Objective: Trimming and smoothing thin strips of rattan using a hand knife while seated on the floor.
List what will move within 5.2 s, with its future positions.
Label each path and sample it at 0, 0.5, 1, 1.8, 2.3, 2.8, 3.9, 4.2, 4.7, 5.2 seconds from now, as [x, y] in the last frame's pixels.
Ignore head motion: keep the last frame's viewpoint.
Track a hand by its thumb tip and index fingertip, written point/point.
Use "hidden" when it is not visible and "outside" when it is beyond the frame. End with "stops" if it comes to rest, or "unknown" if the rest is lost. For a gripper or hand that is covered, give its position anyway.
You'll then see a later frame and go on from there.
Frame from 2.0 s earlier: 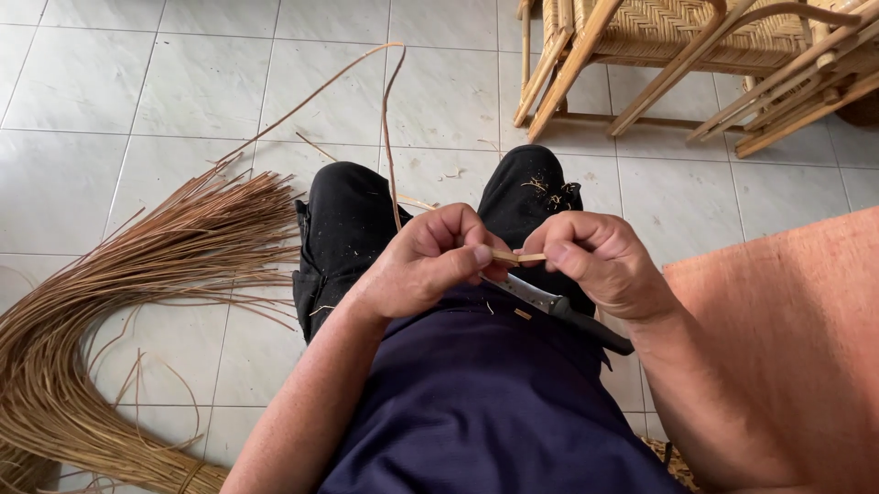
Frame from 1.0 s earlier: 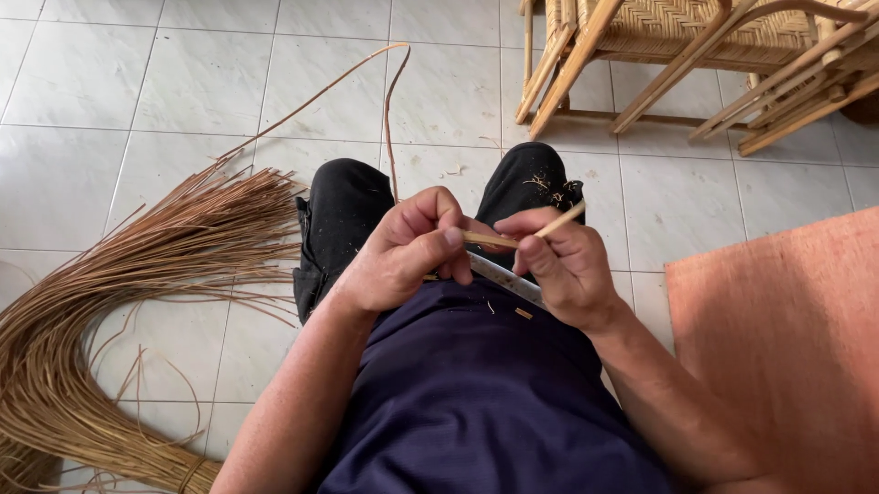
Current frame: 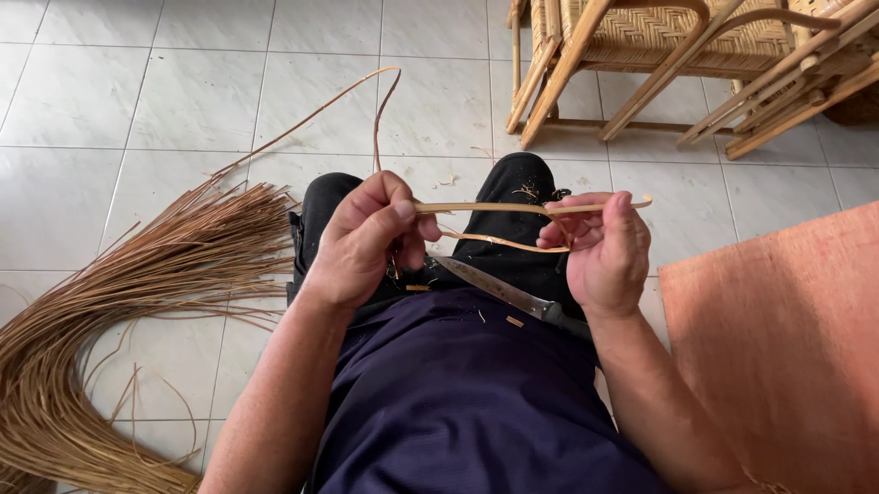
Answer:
long thin rattan strip: [474, 207] [404, 137] [507, 230] [524, 272] [521, 277] [422, 251] [440, 266] [432, 282] stops
left hand: [409, 207]/[403, 214] [280, 181]/[271, 187] [487, 237]/[475, 228] [518, 278]/[519, 267] [355, 251]/[359, 252] [47, 71]/[65, 66] [435, 279]/[416, 271] [426, 281]/[413, 288] [423, 282]/[412, 289] [404, 273]/[407, 279]
right hand: [627, 198]/[570, 204] [733, 185]/[694, 189] [696, 197]/[671, 174] [532, 279]/[520, 296] [709, 250]/[666, 247] [512, 272]/[495, 272] [448, 275]/[439, 279] [436, 293]/[432, 295] [431, 287]/[421, 297] [453, 281]/[439, 290]

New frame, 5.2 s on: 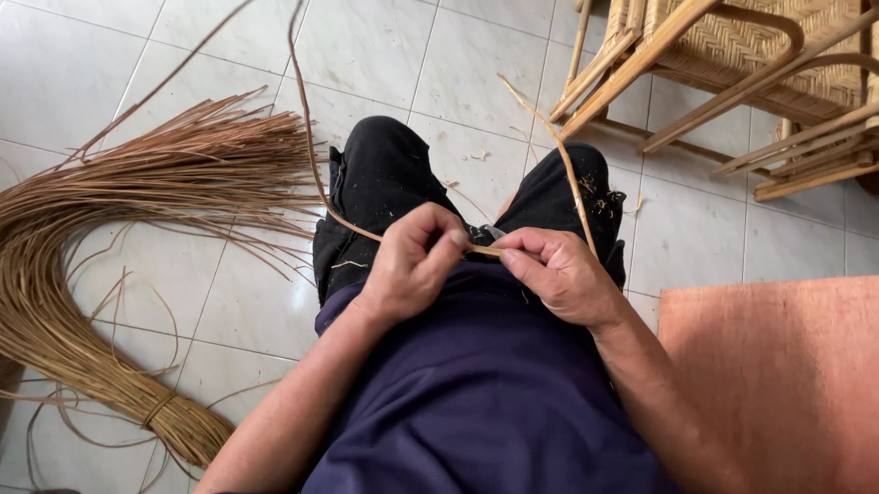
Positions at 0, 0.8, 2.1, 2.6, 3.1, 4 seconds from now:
long thin rattan strip: [483, 250] [498, 255] [511, 216] [510, 244] [510, 249] [498, 240]
left hand: [460, 238]/[460, 245] [486, 233]/[471, 254] [387, 101]/[391, 92] [530, 269]/[490, 270] [506, 234]/[486, 267] [474, 233]/[455, 241]
right hand: [505, 258]/[489, 263] [517, 260]/[495, 269] [570, 247]/[572, 241] [522, 263]/[532, 259] [507, 259]/[526, 265] [535, 265]/[533, 243]

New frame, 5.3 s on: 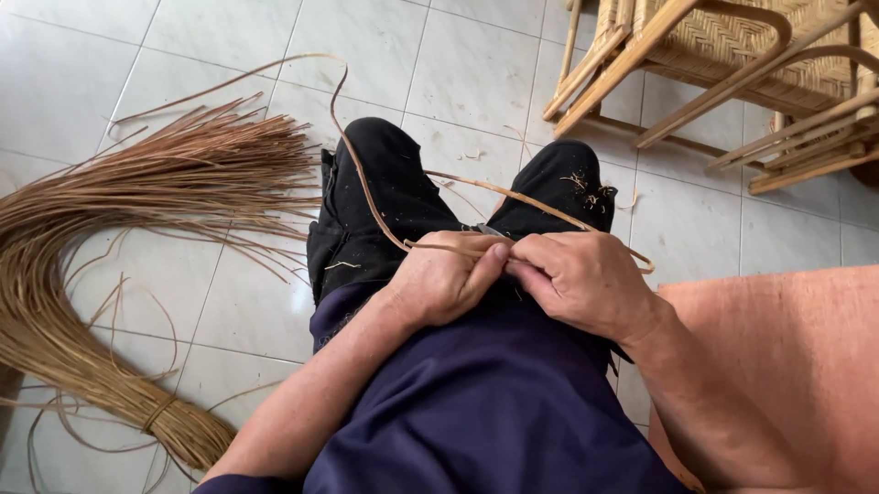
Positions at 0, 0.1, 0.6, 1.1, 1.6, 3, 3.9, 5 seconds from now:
long thin rattan strip: [505, 257] [507, 258] [508, 251] [508, 251] [548, 167] [485, 244] [478, 258] [474, 264]
left hand: [503, 252]/[515, 253] [482, 243]/[505, 248] [483, 234]/[485, 225] [400, 219]/[406, 213] [321, 65]/[326, 34] [482, 246]/[497, 221] [477, 248]/[483, 228] [476, 226]/[469, 222]
right hand: [516, 259]/[523, 267] [518, 258]/[524, 271] [543, 262]/[537, 256] [614, 263]/[612, 261] [619, 211]/[621, 202] [483, 252]/[486, 254] [488, 274]/[485, 265] [485, 279]/[485, 270]

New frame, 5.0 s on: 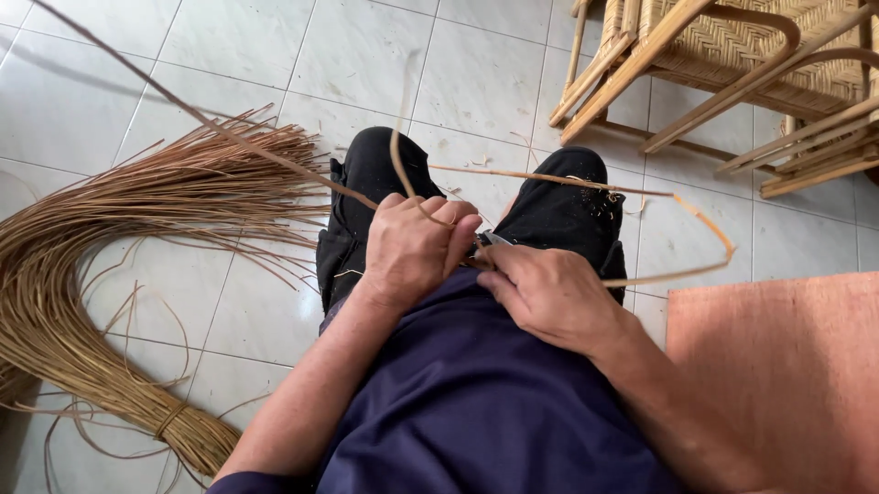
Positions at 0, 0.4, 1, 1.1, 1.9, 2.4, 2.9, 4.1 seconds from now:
long thin rattan strip: [477, 262] [486, 264] [478, 279] [480, 279] [490, 282] [490, 292] [517, 294] [515, 304]
left hand: [478, 223]/[471, 220] [485, 255]/[467, 263] [475, 263]/[452, 274] [474, 260]/[454, 276] [490, 280]/[475, 290] [469, 284]/[449, 296] [523, 279]/[476, 291] [508, 294]/[488, 313]
right hand: [487, 277]/[488, 268] [485, 276]/[496, 278] [490, 283]/[489, 286] [493, 283]/[492, 283] [499, 283]/[500, 285] [513, 296]/[509, 298] [521, 300]/[519, 300] [523, 309]/[517, 303]

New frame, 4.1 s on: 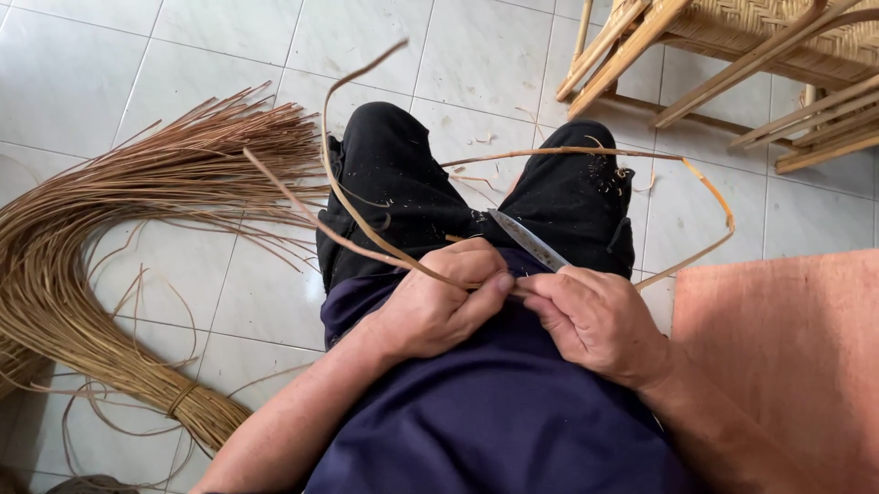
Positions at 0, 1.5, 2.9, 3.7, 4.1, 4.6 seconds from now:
long thin rattan strip: [518, 291] [528, 251] [532, 253] [515, 254] [511, 253] [521, 252]
left hand: [511, 281]/[491, 301] [448, 187]/[454, 216] [510, 262]/[491, 210] [504, 233]/[502, 244] [476, 200]/[489, 231] [373, 158]/[420, 196]
right hand: [526, 297]/[520, 290] [583, 272]/[563, 275] [557, 267]/[535, 273] [529, 259]/[510, 269] [541, 264]/[516, 273] [574, 266]/[556, 281]

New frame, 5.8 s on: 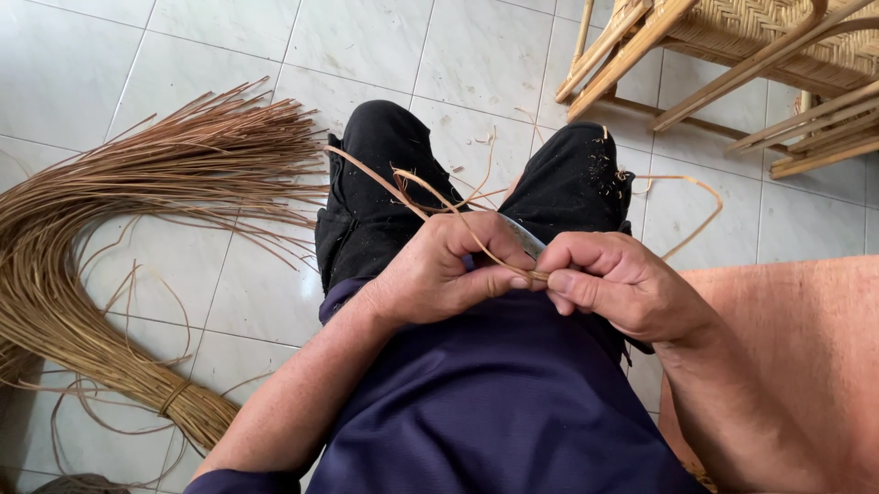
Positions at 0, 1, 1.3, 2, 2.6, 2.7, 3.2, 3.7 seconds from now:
long thin rattan strip: [536, 277] [543, 277] [539, 282] [538, 275] [530, 273] [530, 268] [529, 258] [534, 254]
left hand: [523, 284]/[521, 275] [534, 293]/[535, 279] [537, 295]/[534, 282] [539, 292]/[537, 277] [527, 282]/[524, 272] [530, 276]/[527, 267] [501, 270]/[502, 263] [476, 264]/[473, 262]
right hand: [552, 279]/[542, 300] [552, 283]/[557, 280] [547, 289]/[548, 282] [547, 280]/[552, 270] [536, 272]/[541, 274] [535, 270]/[541, 270] [565, 268]/[546, 255] [607, 263]/[576, 255]

